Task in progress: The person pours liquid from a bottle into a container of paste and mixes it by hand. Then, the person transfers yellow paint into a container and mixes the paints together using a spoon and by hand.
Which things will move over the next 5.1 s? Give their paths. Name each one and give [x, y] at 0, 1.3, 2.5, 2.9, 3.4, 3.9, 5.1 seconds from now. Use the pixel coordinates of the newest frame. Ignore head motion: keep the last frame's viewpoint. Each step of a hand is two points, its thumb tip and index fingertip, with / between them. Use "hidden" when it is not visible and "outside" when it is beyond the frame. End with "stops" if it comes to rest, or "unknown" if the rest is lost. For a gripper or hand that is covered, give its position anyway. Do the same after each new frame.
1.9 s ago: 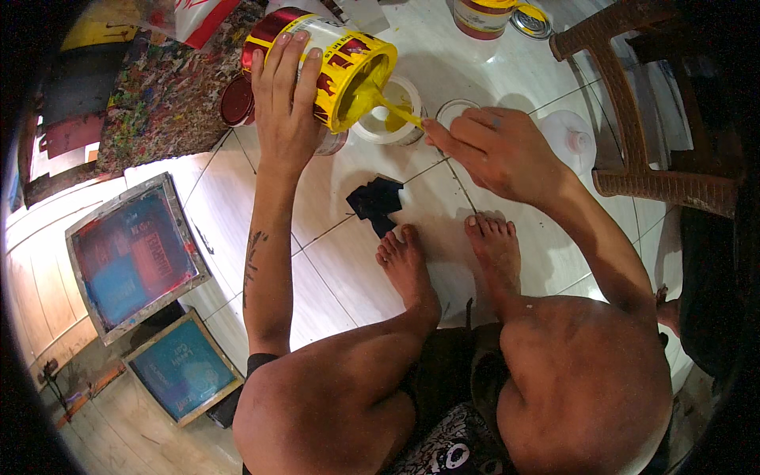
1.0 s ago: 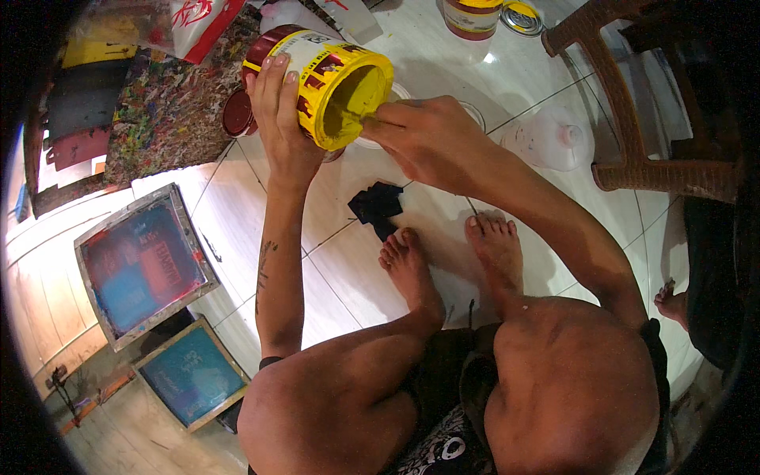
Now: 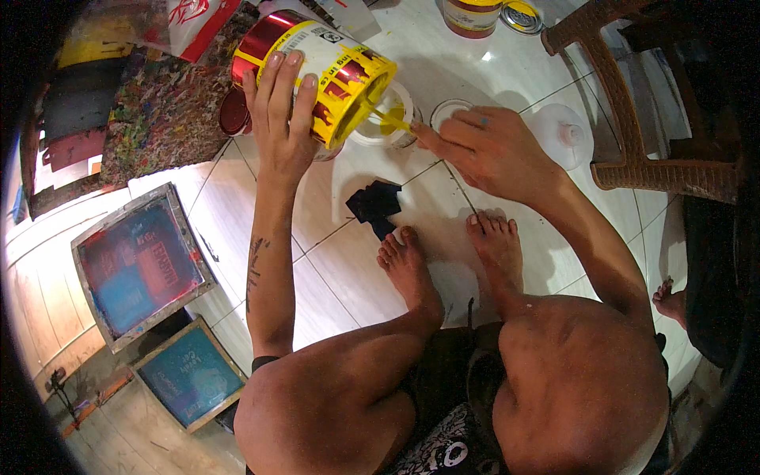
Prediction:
red and yellow paint can: [316, 77] [308, 69] [301, 69] [299, 69] [296, 69] [303, 71] [289, 76]
yellow paint-coated spoon: [389, 119] [395, 113] [394, 121] [393, 123] [404, 117] [395, 118] [410, 112]
left hand: [330, 97]/[316, 76] [325, 89]/[325, 65] [315, 88]/[315, 60] unknown
right hand: [449, 150]/[421, 132] [462, 153]/[432, 127] [464, 165]/[436, 142] [466, 164]/[437, 139] [468, 176]/[449, 148] [467, 172]/[447, 149] [475, 171]/[451, 144]

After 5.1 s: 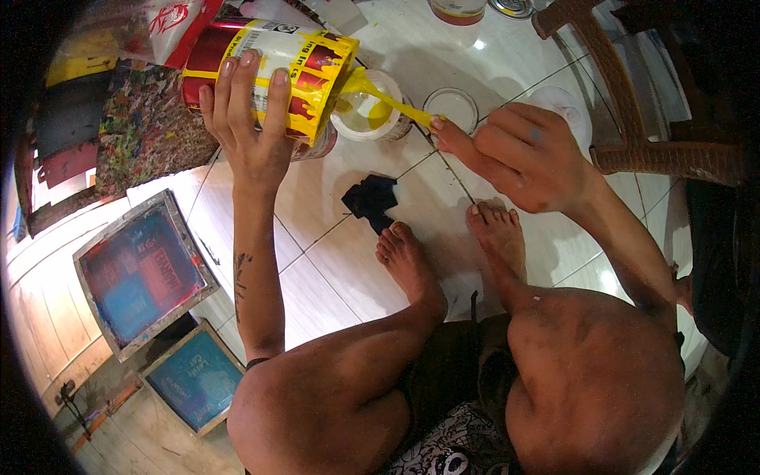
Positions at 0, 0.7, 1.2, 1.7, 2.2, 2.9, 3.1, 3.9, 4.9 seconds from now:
red and yellow paint can: [272, 76] [278, 87] [282, 79] [302, 74] [310, 82] [307, 80] [300, 80] [303, 71] [310, 66]
yellow paint-coated spoon: [395, 103] [404, 106] [406, 112] [322, 62] [321, 62] [315, 85] [318, 88] [340, 69] [400, 100]
left hand: [290, 91]/[287, 71] [320, 106]/[283, 68] [314, 94]/[273, 52] [315, 98]/[257, 45] [332, 110]/[267, 48] [339, 106]/[254, 51] [337, 107]/[251, 53] [334, 92]/[257, 49] [323, 85]/[296, 57]
right hand: [467, 160]/[440, 133] [456, 170]/[439, 141] [470, 179]/[456, 145] [384, 93]/[353, 78] [361, 105]/[357, 91] [359, 126]/[353, 114] [377, 117]/[351, 105] [380, 108]/[378, 99] [469, 143]/[446, 121]

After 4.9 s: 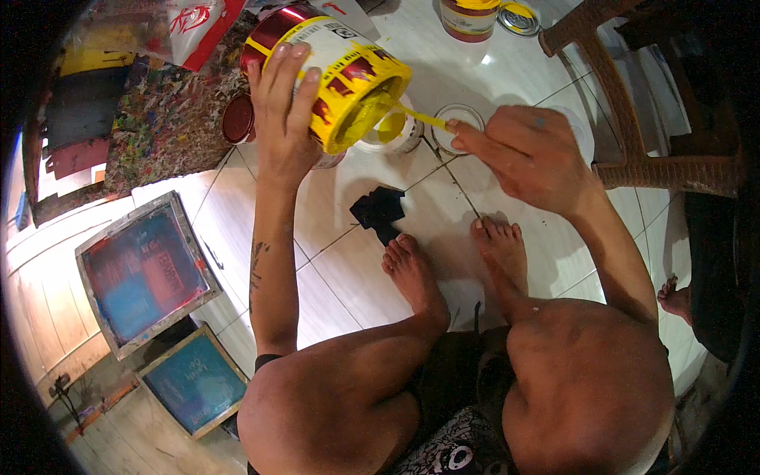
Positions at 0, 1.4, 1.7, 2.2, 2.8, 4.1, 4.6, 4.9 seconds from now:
red and yellow paint can: [328, 77] [310, 70] [316, 76] [308, 78] stops
yellow paint-coated spoon: [413, 114] [398, 88] [393, 98] [382, 104] [378, 117] [374, 120] [371, 120] [366, 126]
left hand: [339, 96]/[317, 67] [327, 87]/[320, 62] [333, 92]/[325, 69] [344, 94]/[317, 70] [335, 91]/[310, 73] stops
right hand: [477, 158]/[457, 137] [436, 112]/[435, 99] [411, 115]/[428, 127] [392, 114]/[412, 139] [402, 129]/[414, 136] [387, 138]/[411, 164] [381, 135]/[396, 161] [376, 136]/[394, 161]

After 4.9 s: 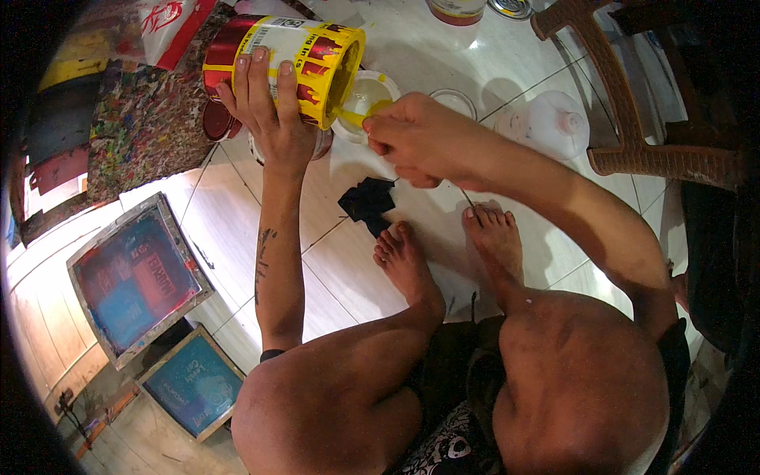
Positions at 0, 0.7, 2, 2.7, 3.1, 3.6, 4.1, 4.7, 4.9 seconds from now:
red and yellow paint can: [285, 69] [275, 73] [279, 70] [290, 78] [293, 80] [293, 69] [304, 74] stops
yellow paint-coated spoon: [351, 116] [370, 101] [395, 103] [401, 115] [402, 114] [409, 106] [336, 59] [337, 66] [333, 102]
left hand: [318, 78]/[294, 63] [312, 83]/[264, 65] [304, 85]/[267, 53] [316, 93]/[282, 57] [317, 95]/[286, 58] [309, 88]/[262, 48] [326, 94]/[271, 48] [329, 90]/[259, 61] [327, 86]/[257, 59]
right hand: [363, 126]/[383, 152] [414, 110]/[441, 135] [442, 131]/[447, 125] [452, 139]/[446, 128] [448, 139]/[446, 131] [452, 133]/[460, 131] [383, 86]/[371, 74] [384, 99]/[370, 86] [391, 130]/[380, 119]

